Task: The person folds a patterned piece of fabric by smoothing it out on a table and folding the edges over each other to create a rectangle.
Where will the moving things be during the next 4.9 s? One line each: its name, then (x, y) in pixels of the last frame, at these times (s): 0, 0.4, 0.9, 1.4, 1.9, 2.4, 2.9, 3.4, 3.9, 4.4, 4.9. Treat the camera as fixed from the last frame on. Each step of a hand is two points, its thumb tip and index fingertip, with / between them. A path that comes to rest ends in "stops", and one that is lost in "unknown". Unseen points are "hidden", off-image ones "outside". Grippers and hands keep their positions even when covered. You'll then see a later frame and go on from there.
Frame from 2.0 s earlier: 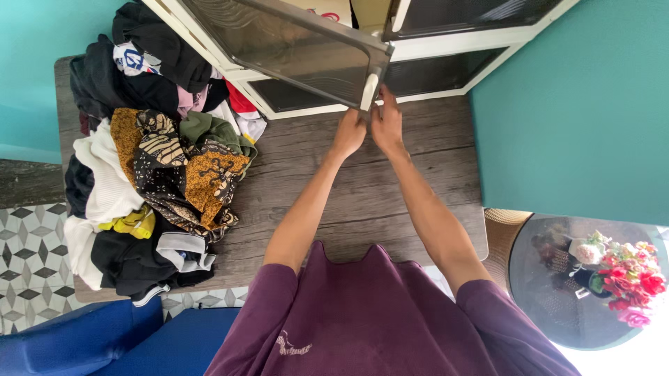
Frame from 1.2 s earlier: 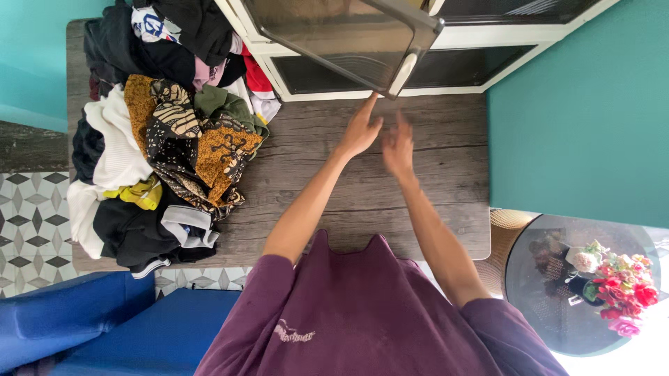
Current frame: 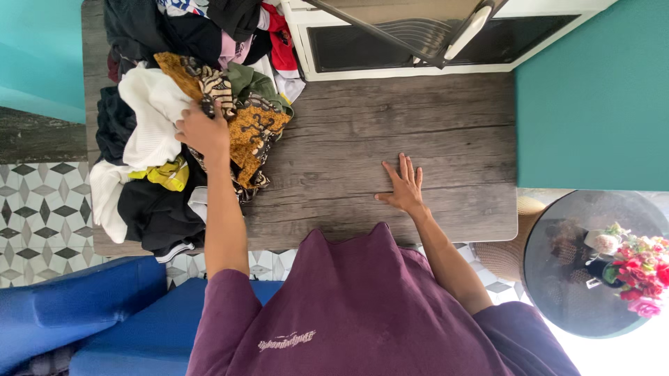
black and orange batik shirt: (228, 123) (283, 127) (341, 152) (365, 145) (417, 147) (412, 155) (495, 130) (439, 143) (424, 146) (404, 144) (391, 127)
olive green garment: (251, 84) (251, 84) (251, 84) (251, 84) (251, 84) (251, 84) (264, 99) (250, 100) (220, 103) (232, 113) (232, 113)
black polo with grey collar: (165, 214) (165, 214) (165, 214) (165, 214) (165, 214) (165, 214) (165, 214) (216, 192) (196, 200) (197, 205) (197, 205)
left hand: (220, 108)/(189, 100) (301, 104)/(290, 105) (413, 183)/(409, 161) (324, 173)/(295, 135) (406, 191)/(410, 188) (424, 187)/(428, 170) (314, 133)/(316, 104) (305, 154)/(285, 117) (265, 152)/(239, 118) (361, 169)/(354, 120) (307, 121)/(314, 102)
right hand: (375, 199)/(385, 162) (371, 195)/(382, 163) (366, 177)/(359, 161) (450, 122)/(431, 113) (507, 114)/(491, 106) (437, 167)/(434, 151) (583, 122)/(574, 111) (446, 140)/(448, 135) (437, 141)/(435, 135) (447, 140)/(426, 125) (474, 121)/(464, 127)

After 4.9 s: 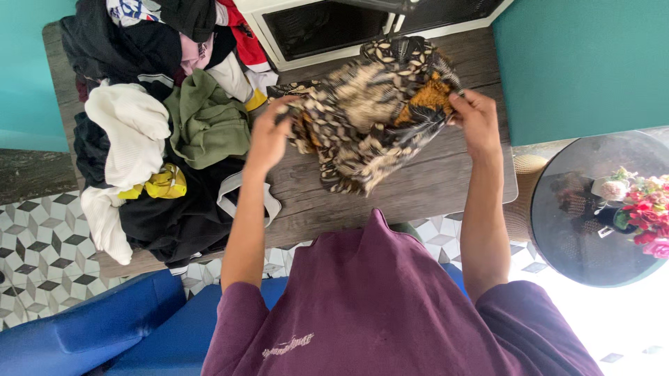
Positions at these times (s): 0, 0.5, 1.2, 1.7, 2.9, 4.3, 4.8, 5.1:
black and orange batik shirt: (371, 113) (380, 131) (400, 140) (409, 110) (345, 110) (366, 122) (342, 118) (351, 135)
left hand: (286, 120)/(290, 100) (325, 165)/(343, 143) (372, 158)/(350, 107) (290, 108)/(282, 93) (344, 163)/(347, 152) (336, 158)/(322, 149) (261, 109)/(247, 81) (287, 101)/(256, 83)
right hand: (452, 94)/(445, 102) (454, 106)/(459, 83) (449, 112)/(427, 101) (555, 49)/(546, 41) (426, 106)/(436, 83) (423, 96)/(421, 90) (401, 166)/(403, 111) (405, 157)/(389, 140)

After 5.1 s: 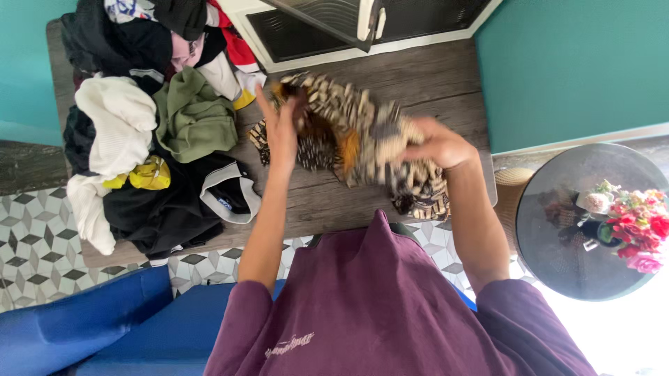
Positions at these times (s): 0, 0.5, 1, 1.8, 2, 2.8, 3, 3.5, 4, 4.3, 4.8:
black and orange batik shirt: (350, 134) (381, 117) (444, 114) (344, 108) (342, 108) (351, 107) (345, 112) (346, 112) (352, 110) stops
left hand: (286, 99)/(257, 80) (360, 161)/(323, 137) (296, 145)/(289, 133) (257, 139)/(247, 138) (277, 140)/(277, 136) (281, 149)/(282, 153) (290, 159)/(287, 180) (263, 149)/(260, 152) (269, 140)/(279, 145) (302, 163)/(296, 158) (303, 174)/(302, 168)
right hand: (403, 156)/(388, 139) (453, 93)/(421, 87) (572, 67)/(541, 49) (463, 109)/(482, 126) (422, 154)/(432, 156) (495, 106)/(522, 97) (449, 118)/(452, 106) (403, 144)/(397, 140) (428, 115)/(430, 109) (413, 156)/(434, 111) (456, 156)/(491, 149)

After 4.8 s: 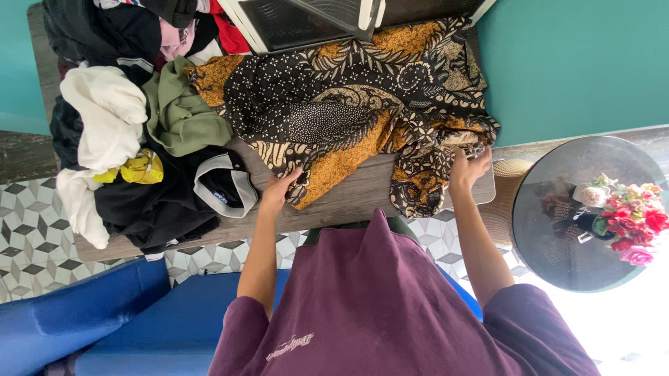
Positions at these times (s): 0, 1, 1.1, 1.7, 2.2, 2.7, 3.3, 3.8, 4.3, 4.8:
black and orange batik shirt: (350, 107) (346, 127) (345, 128) (350, 135) (350, 133) (353, 135) (352, 138) (354, 148) stops
left hand: (299, 171)/(297, 165) (280, 186)/(258, 178) (314, 209)/(304, 194) (300, 199)/(290, 192) (254, 191)/(242, 192) (247, 200)/(233, 201) (264, 208)/(258, 206) (258, 220)/(260, 217) (257, 220)/(236, 222) (246, 123)/(217, 115)
right hand: (453, 152)/(488, 145) (442, 159)/(442, 152) (427, 170)/(432, 156) (449, 178)/(445, 174) (468, 153)/(488, 145) (483, 160)/(505, 148) (422, 161)/(427, 142) (447, 166)/(457, 149) (465, 162)/(475, 145) (462, 89)/(493, 69)

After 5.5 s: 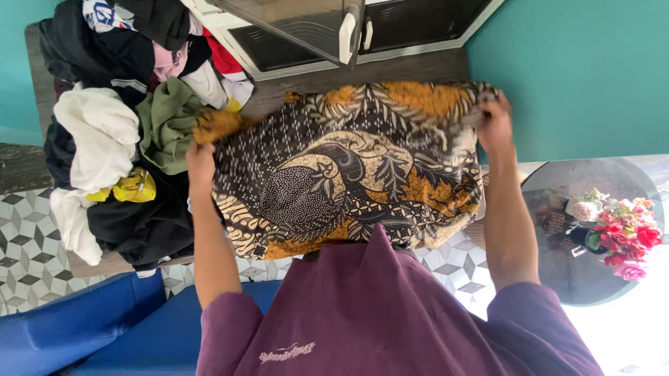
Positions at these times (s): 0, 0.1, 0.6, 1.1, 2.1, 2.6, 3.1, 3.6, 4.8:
black and orange batik shirt: (345, 167) (351, 174) (352, 187) (356, 186) (353, 170) (351, 175) (357, 156) (358, 148) (354, 147)
left hand: (213, 146)/(211, 137) (224, 166)/(220, 160) (294, 147)/(284, 132) (341, 135)/(343, 108) (390, 175)/(419, 168) (257, 158)/(251, 147) (228, 95)/(225, 92) (224, 91)/(219, 89) (293, 123)/(278, 108)
right hand: (486, 105)/(491, 85) (465, 145)/(469, 136) (440, 168)/(450, 162) (440, 173)/(448, 154) (446, 105)/(444, 97) (455, 128)/(459, 122) (486, 56)/(485, 47) (504, 26)/(498, 20) (440, 103)/(447, 105)

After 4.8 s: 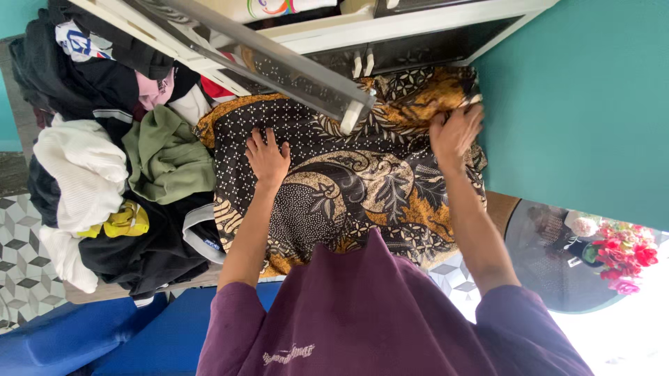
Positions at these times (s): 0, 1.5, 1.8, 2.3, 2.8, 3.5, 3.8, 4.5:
left hand: (285, 145)/(268, 130) (276, 197)/(254, 181) (246, 229)/(227, 218) (209, 217)/(190, 211) (268, 232)/(251, 220) (282, 258)/(268, 237) (288, 274)/(280, 256) (266, 217)/(260, 211)
right hand: (440, 123)/(447, 123) (419, 192)/(432, 171) (425, 202)/(434, 183) (425, 209)/(436, 188) (427, 211)/(437, 192) (431, 219)/(441, 200) (426, 231)/(425, 219) (425, 177)/(423, 176)

